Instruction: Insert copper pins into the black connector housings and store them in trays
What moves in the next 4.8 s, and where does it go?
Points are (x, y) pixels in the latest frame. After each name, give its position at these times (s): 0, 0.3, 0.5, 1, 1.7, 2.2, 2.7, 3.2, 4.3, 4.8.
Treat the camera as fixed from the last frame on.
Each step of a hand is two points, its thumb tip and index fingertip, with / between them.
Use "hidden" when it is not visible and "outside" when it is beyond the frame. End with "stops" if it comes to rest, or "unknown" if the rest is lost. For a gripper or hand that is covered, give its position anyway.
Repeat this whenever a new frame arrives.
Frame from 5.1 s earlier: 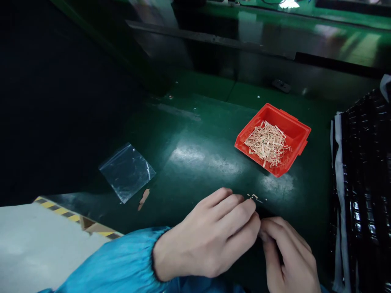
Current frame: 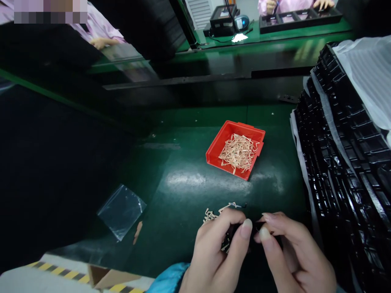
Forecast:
black connector housing: (255, 228) (249, 229) (245, 227) (240, 224) (231, 228) (232, 227) (242, 230) (243, 237) (250, 248) (246, 250)
left hand: (245, 225)/(249, 237) (236, 220)/(244, 235) (227, 216)/(237, 225) (221, 211)/(237, 228) (233, 216)/(234, 225) (221, 225)/(231, 228) (233, 230)/(244, 238) (228, 231)/(238, 227) (245, 258)/(258, 256) unknown

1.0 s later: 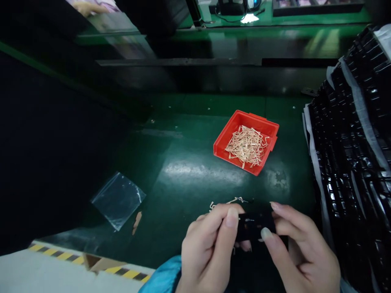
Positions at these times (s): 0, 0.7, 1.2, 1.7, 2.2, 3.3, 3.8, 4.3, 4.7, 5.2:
black connector housing: (254, 223) (244, 226) (246, 225) (258, 229) (258, 236) (268, 250) (264, 250) (259, 251) (265, 243) (256, 244)
left hand: (234, 208)/(251, 227) (246, 213)/(246, 222) (234, 222)/(245, 226) (249, 229)/(261, 238) (242, 230)/(253, 225) (267, 262)/(276, 257) unknown
right hand: (266, 229)/(267, 210) (261, 230)/(267, 205) (264, 233)/(249, 224) (256, 231)/(262, 233) (248, 235)/(260, 231) unknown

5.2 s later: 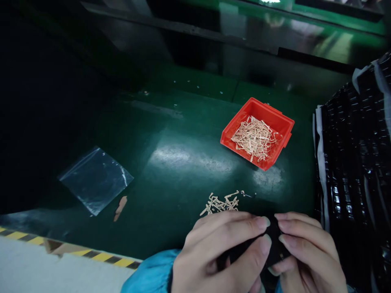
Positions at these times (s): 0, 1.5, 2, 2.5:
left hand: (249, 236)/(261, 225) (226, 94)/(225, 97) (236, 198)/(249, 198) (249, 187)/(248, 200)

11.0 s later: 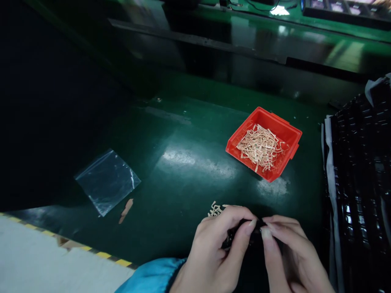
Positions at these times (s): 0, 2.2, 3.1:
black connector housing: (255, 230) (256, 237) (257, 241)
left hand: (247, 220)/(257, 227) (251, 227)/(259, 239) (253, 227)/(257, 237)
right hand: (269, 232)/(266, 227) (271, 233)/(265, 243) (278, 233)/(266, 233)

